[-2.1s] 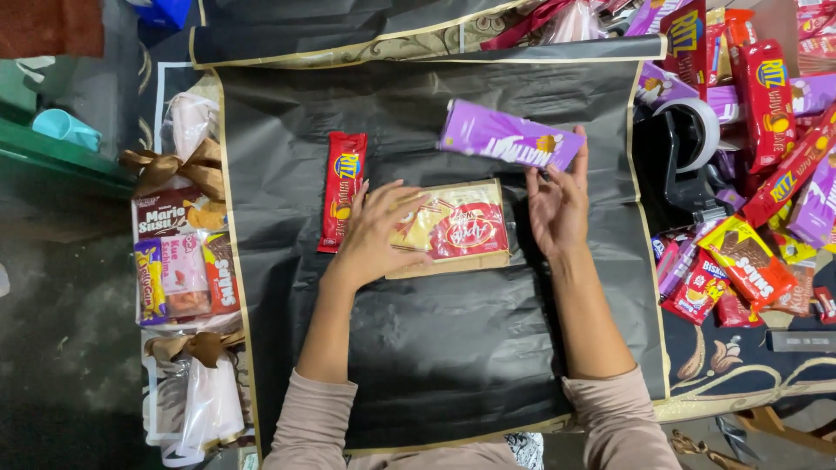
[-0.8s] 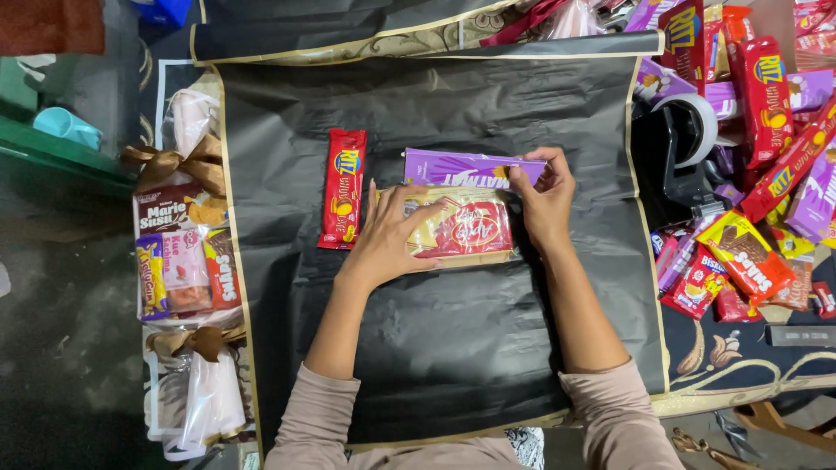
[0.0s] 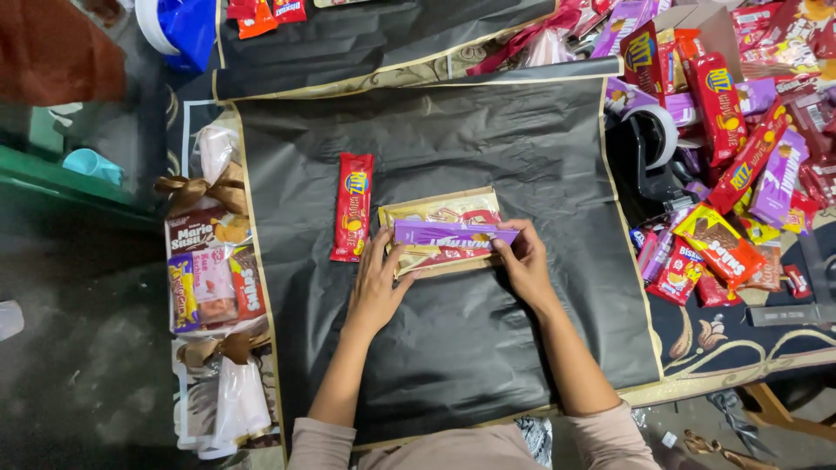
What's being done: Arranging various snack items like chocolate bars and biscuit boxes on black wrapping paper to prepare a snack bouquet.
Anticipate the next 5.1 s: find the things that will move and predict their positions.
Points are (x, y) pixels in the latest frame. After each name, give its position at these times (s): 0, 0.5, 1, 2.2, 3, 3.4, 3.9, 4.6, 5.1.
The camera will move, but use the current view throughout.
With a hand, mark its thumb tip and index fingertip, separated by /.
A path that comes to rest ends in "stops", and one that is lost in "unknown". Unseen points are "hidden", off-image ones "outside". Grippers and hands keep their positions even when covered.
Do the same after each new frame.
purple snack box: (453, 235) (450, 238) (461, 260) (453, 267) (460, 268) stops
left hand: (417, 273)/(404, 248) (417, 272)/(401, 249) (408, 278)/(400, 238) (419, 281)/(416, 257) (452, 274)/(457, 250) (451, 265)/(455, 250) (454, 260)/(458, 249) (441, 264)/(465, 253) (438, 264)/(463, 253)
right hand: (491, 242)/(497, 226) (484, 254)/(496, 232) (491, 261)/(503, 248) (482, 268)/(490, 257) (486, 268)/(490, 258) (483, 266)/(486, 255) (544, 243)/(543, 222) (674, 163)/(672, 171) (678, 167)/(686, 172)

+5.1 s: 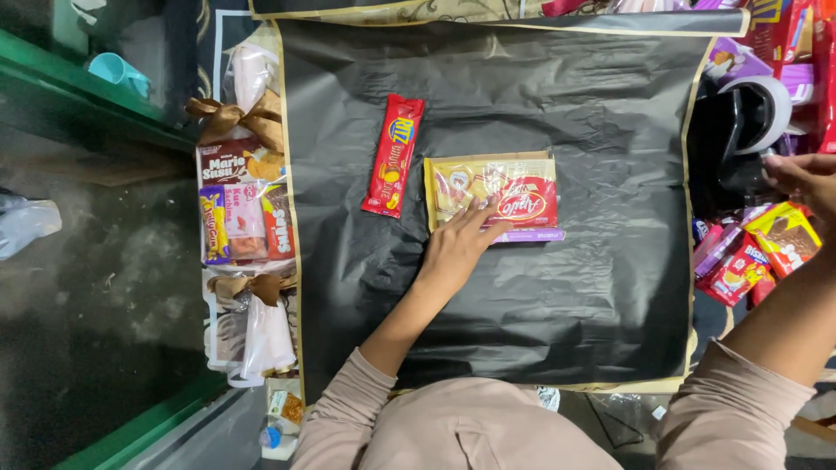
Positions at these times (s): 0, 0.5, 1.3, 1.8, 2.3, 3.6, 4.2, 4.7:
strip of clear tape: (762, 154) (761, 209) (756, 213) (542, 248) (533, 247) (527, 251) stops
left hand: (477, 230)/(507, 223) (479, 232)/(506, 224) (478, 227)/(508, 222) (499, 235)/(507, 224) stops
right hand: (767, 157)/(773, 163) (761, 211)/(766, 217) (764, 213)/(761, 225) (531, 262)/(572, 224) (534, 246)/(571, 226) (525, 251)/(532, 248) stops

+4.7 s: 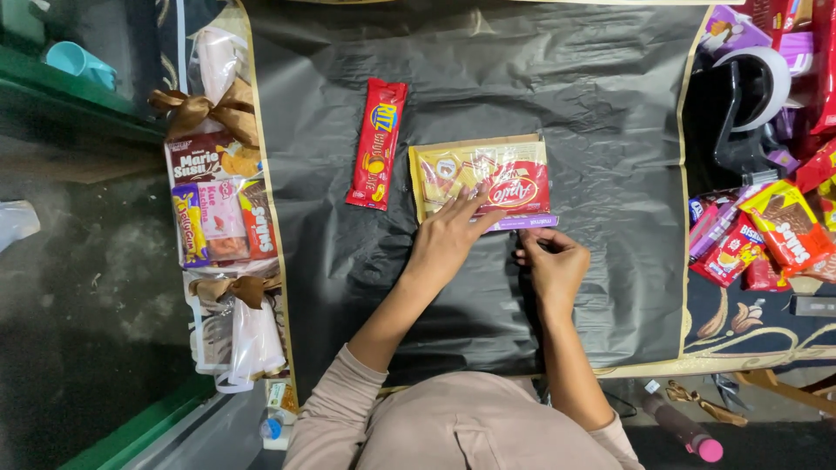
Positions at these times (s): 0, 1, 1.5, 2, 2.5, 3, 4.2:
left hand: (485, 223)/(498, 214) (489, 224)/(497, 217) (481, 228)/(497, 217) (478, 238)/(495, 191) (442, 242)/(442, 220) stops
right hand: (521, 233)/(527, 233) (516, 242)/(526, 240) (509, 253)/(526, 251) (509, 235)/(508, 218) (515, 238)/(509, 222) (509, 239)/(507, 220) (620, 414)/(646, 437)

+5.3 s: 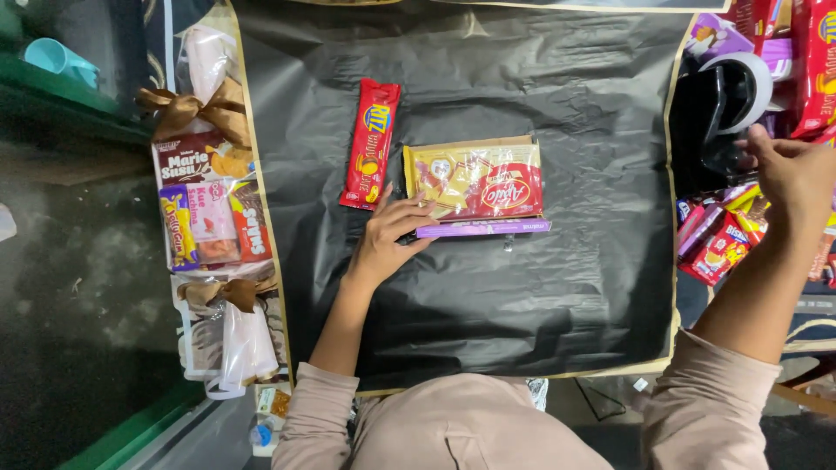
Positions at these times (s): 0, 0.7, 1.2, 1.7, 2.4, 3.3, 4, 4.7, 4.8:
strip of clear tape: hidden (750, 185) (743, 186) (739, 188) (456, 260) (455, 255) (449, 244) stops
left hand: (434, 236)/(436, 221) (434, 237)/(434, 223) (434, 237)/(433, 221) (434, 236)/(434, 222) (435, 237)/(433, 227) (436, 236)/(432, 225) (435, 235)/(432, 225) (451, 229)/(439, 220) (451, 227)/(438, 219)
right hand: (751, 123)/(743, 141) (757, 187)/(756, 196) (746, 187)/(736, 197) (744, 193)/(738, 199) (459, 261)/(452, 253) (459, 258)/(469, 262) (449, 242)/(455, 241) (453, 247)/(452, 236) (463, 252)/(463, 235)

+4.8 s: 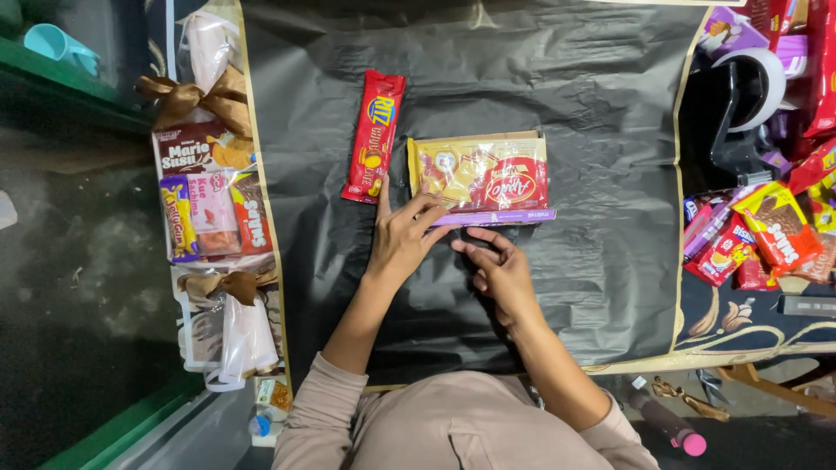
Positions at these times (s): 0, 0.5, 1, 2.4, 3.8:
right hand: (469, 248)/(468, 230) (481, 276)/(471, 249) (472, 304)/(462, 285) (455, 256)/(460, 252) (450, 240)/(466, 247)

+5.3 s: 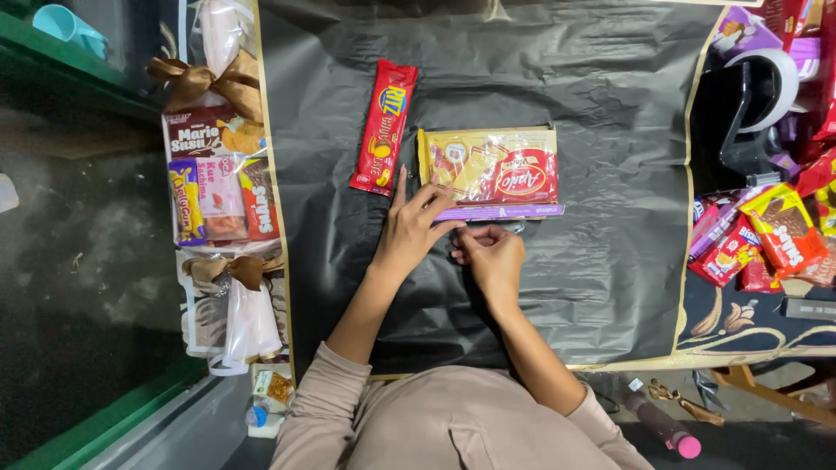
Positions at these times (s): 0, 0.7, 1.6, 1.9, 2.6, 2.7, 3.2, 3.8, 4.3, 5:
left hand: (466, 224)/(453, 207) (450, 229)/(445, 190) (448, 231)/(446, 197) (450, 230)/(449, 189) (466, 239)/(459, 190) (479, 236)/(484, 187) (481, 223)/(497, 193) (501, 225)/(516, 188) (494, 205)/(513, 194) (493, 208)/(512, 195)
right hand: (459, 233)/(459, 235) (543, 252)/(554, 231) (527, 223)/(535, 205) (526, 223)/(536, 207) (525, 224)/(534, 206) (524, 225)/(534, 205) (523, 225)/(532, 205) (523, 225)/(533, 205) (804, 163)/(801, 143) (789, 157)/(787, 166)

